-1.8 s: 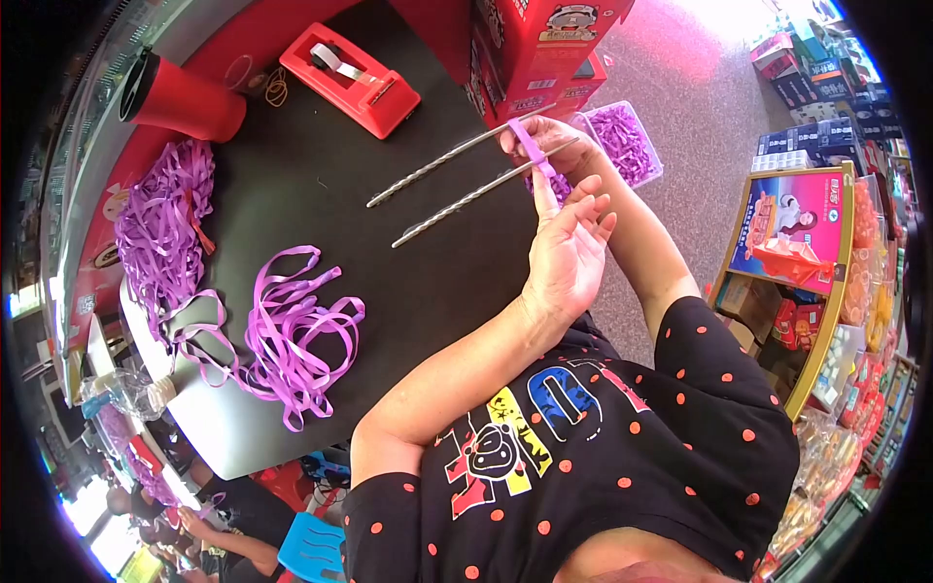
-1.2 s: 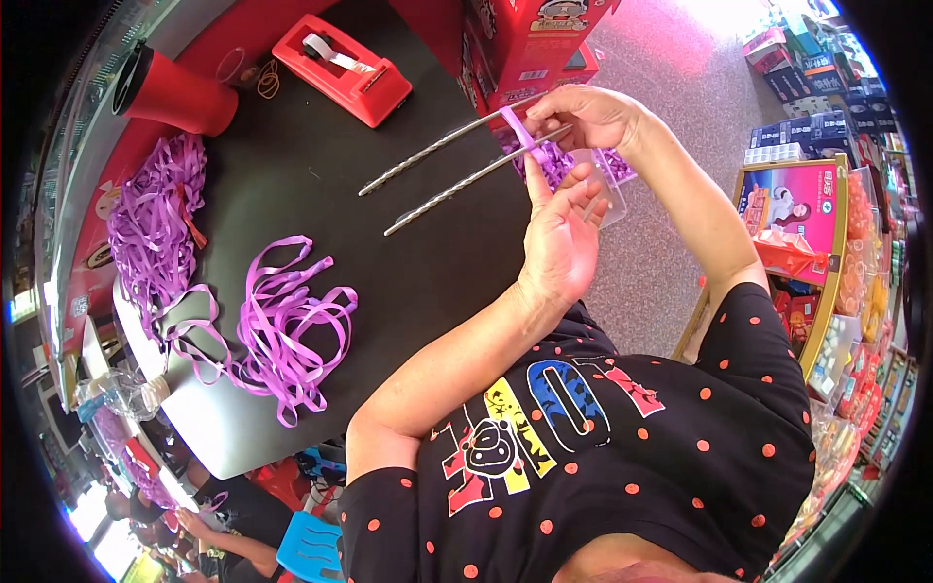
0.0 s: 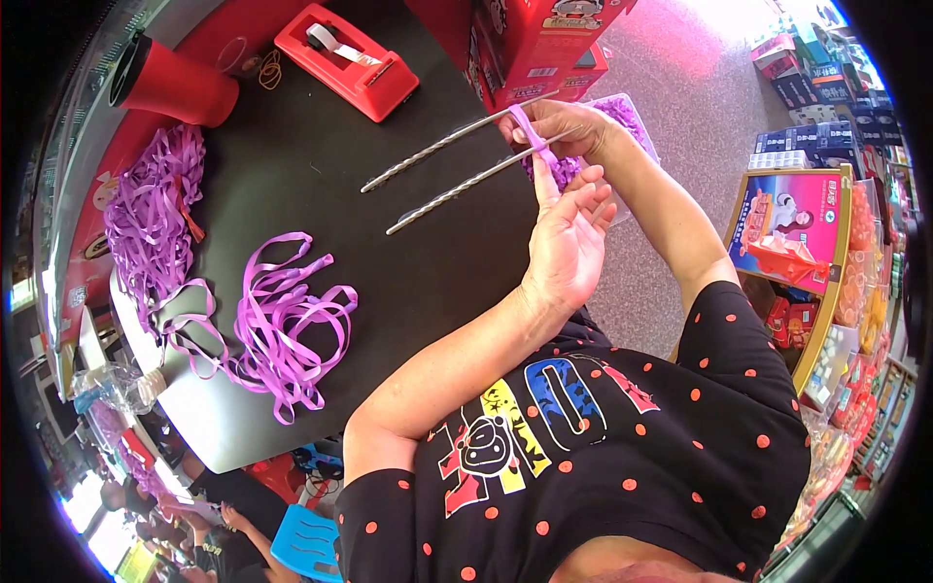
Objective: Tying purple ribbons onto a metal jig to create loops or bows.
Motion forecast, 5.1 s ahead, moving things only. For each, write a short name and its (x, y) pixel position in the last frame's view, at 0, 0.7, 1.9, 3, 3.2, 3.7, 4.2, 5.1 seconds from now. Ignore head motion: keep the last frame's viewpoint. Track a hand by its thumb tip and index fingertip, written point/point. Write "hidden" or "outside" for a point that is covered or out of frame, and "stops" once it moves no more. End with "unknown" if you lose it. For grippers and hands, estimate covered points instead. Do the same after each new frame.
purple ribbon: (532, 136) (531, 129) (545, 119) (537, 122) (568, 105) hidden hidden hidden
purple ribbon: hidden hidden hidden hidden hidden (289, 244) (184, 365) (685, 98)
left hand: (587, 187)/(544, 148) (591, 182)/(543, 151) (604, 196)/(579, 157) (249, 260)/(243, 236) (228, 295)/(224, 277) (267, 247)/(256, 226) (111, 303)/(112, 267) (663, 64)/(660, 54)
right hand: (515, 134)/(508, 141) (543, 125)/(534, 113) (526, 112)/(519, 104) (518, 104)/(523, 112) (551, 93)/(557, 101) (591, 120)/(588, 115) (622, 193)/(552, 83) (714, 136)/(694, 124)

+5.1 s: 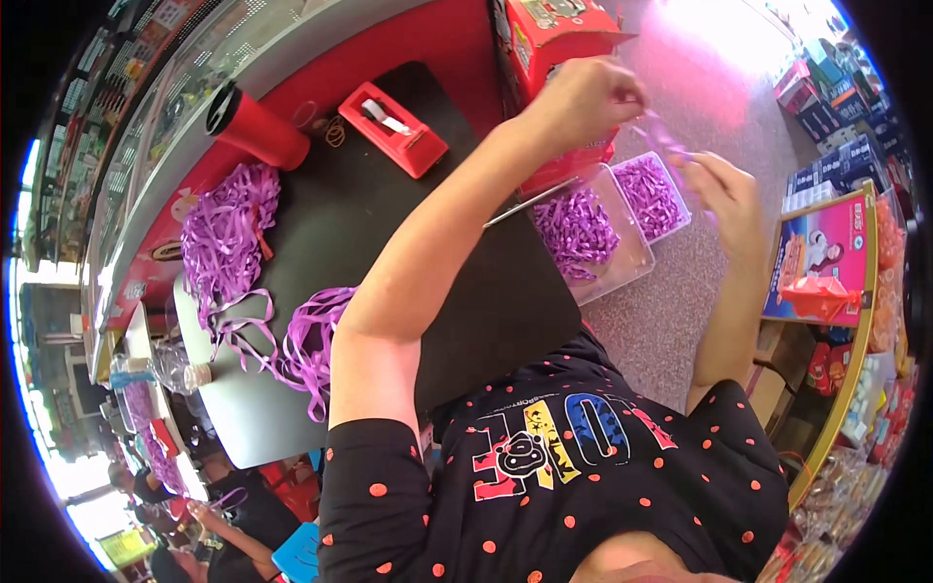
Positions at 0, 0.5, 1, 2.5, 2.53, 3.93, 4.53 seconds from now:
purple ribbon: (663, 138) (525, 161) (536, 172) (543, 194) (542, 195) (554, 227) (581, 255)
left hand: (639, 112)/(638, 103) (499, 139)/(503, 133) (532, 162)/(528, 158) (531, 166)/(527, 160) (530, 166)/(526, 161) (528, 163)/(522, 157) (528, 157)/(526, 154)
right hand: (693, 167)/(678, 161) (543, 171)/(528, 179) (542, 173)/(529, 180) (558, 215)/(560, 210) (557, 214)/(557, 211) (582, 306)/(584, 298) (625, 368)/(629, 353)

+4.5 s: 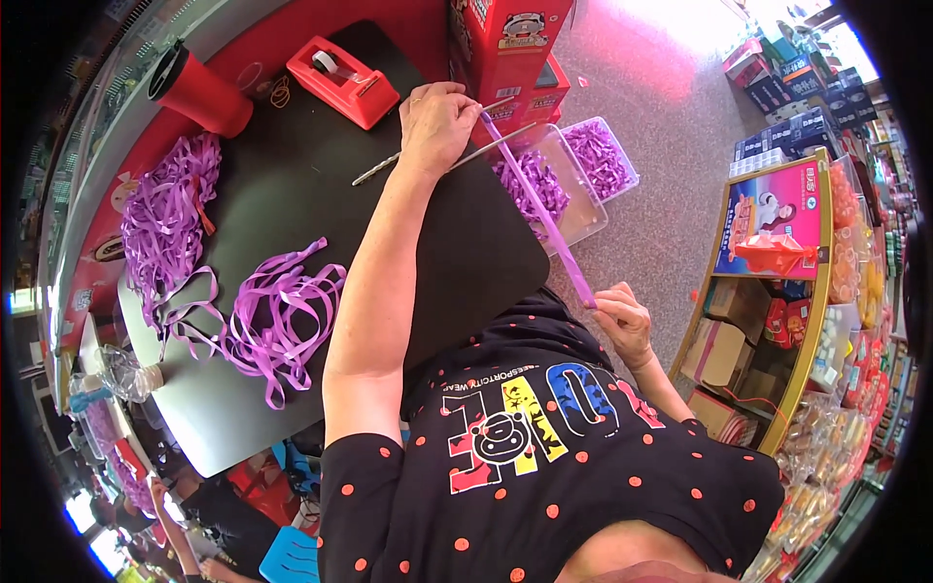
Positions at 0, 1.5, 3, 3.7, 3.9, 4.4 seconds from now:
purple ribbon: (536, 204) (509, 137) (499, 126) stops
left hand: (477, 109)/(475, 107) (477, 123)/(484, 111) (475, 126)/(476, 112) (440, 96)/(443, 83) (454, 93)/(469, 91) (535, 163)/(560, 170)
right hand: (591, 318)/(594, 302) (457, 76)/(442, 78) (558, 58)/(530, 40) (518, 116)/(499, 113) (536, 141)/(522, 142) (520, 115)/(519, 115)

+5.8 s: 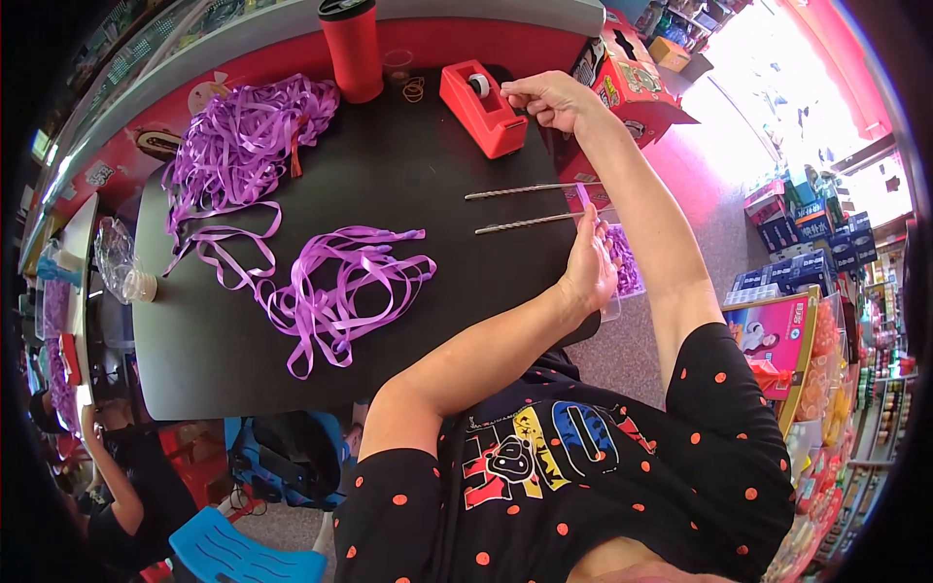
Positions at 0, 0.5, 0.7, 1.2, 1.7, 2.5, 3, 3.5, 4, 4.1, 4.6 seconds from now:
piece of clear tape: hidden (509, 113) (511, 121) (601, 207) (609, 238) (606, 207) (579, 200) (580, 201) hidden hidden hidden
left hand: (584, 203)/(592, 214) (583, 202)/(606, 206) (589, 199)/(617, 202) (600, 215)/(601, 213) (613, 234)/(577, 216) (615, 232)/(580, 214) (618, 233)/(588, 212) (617, 235)/(587, 213) (615, 236)/(587, 215) (615, 238)/(587, 215) (610, 246)/(578, 226)
right hand: (504, 86)/(510, 97) (521, 123)/(523, 132) (519, 127)/(521, 134) (604, 201)/(596, 200) (620, 243)/(611, 235) (620, 208)/(616, 209) (581, 198)/(587, 199) (580, 200)/(585, 200) (592, 195)/(584, 198) (586, 203)/(574, 204) (583, 210)/(561, 214)

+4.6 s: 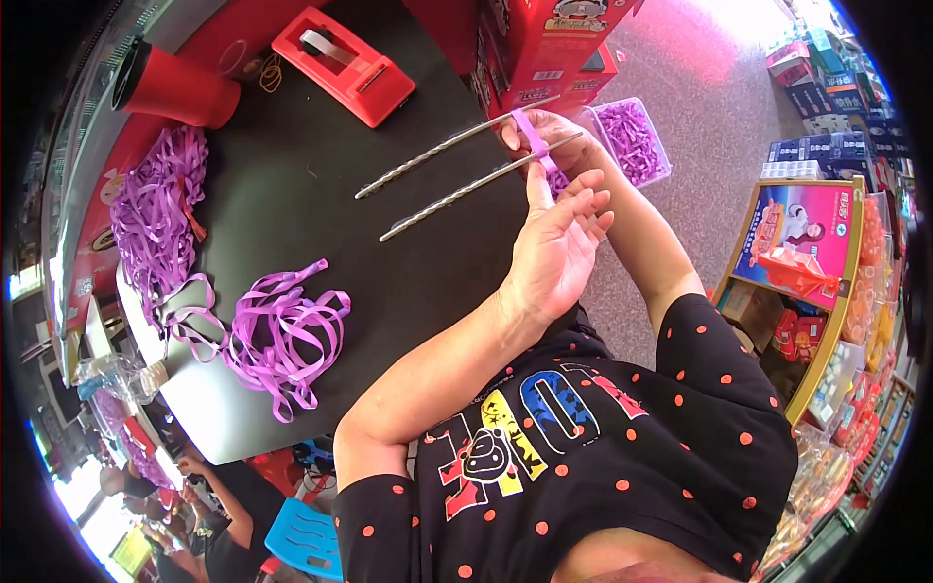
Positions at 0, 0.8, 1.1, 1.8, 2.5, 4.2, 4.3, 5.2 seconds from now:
purple ribbon: (532, 137) (531, 132) (531, 131) (532, 138) (529, 141) (620, 102) (637, 113) hidden
left hand: (583, 194)/(543, 155) (593, 206)/(545, 137) (589, 207)/(547, 135) (577, 210)/(555, 147) (578, 206)/(553, 145) (309, 397)/(301, 380) (296, 406)/(287, 392) (228, 299)/(221, 295)
right hand: (540, 138)/(513, 148) (545, 120)/(539, 128) (556, 115)/(546, 125) (519, 141)/(509, 145) (544, 140)/(538, 126) (600, 87)/(599, 90) (614, 87)/(613, 91) (611, 225)/(606, 214)

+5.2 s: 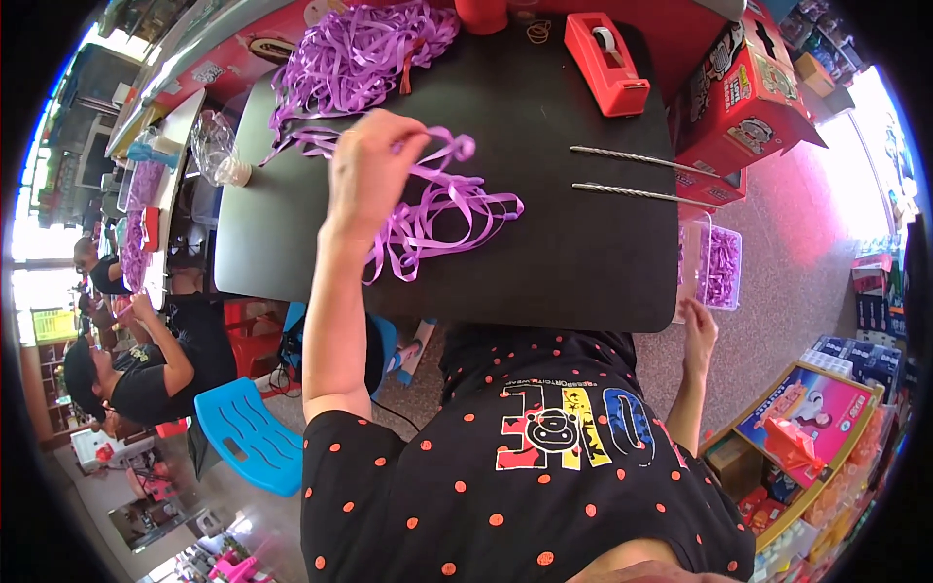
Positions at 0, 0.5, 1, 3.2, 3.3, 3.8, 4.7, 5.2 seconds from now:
purple ribbon: (445, 149) (399, 143) (408, 73) (686, 186) (682, 183) (677, 187) (659, 210) (681, 195)
left hand: (423, 138)/(418, 131) (387, 132)/(377, 126) outside (693, 172)/(693, 165) (688, 174)/(689, 166) (686, 170)/(678, 164) stops
right hand: (690, 307)/(689, 299) (697, 274)/(696, 262) (702, 289)/(701, 275) (690, 185)/(675, 185) (688, 187)/(672, 186) (680, 184)/(674, 174) (644, 248)/(644, 241) (670, 225)/(666, 216)

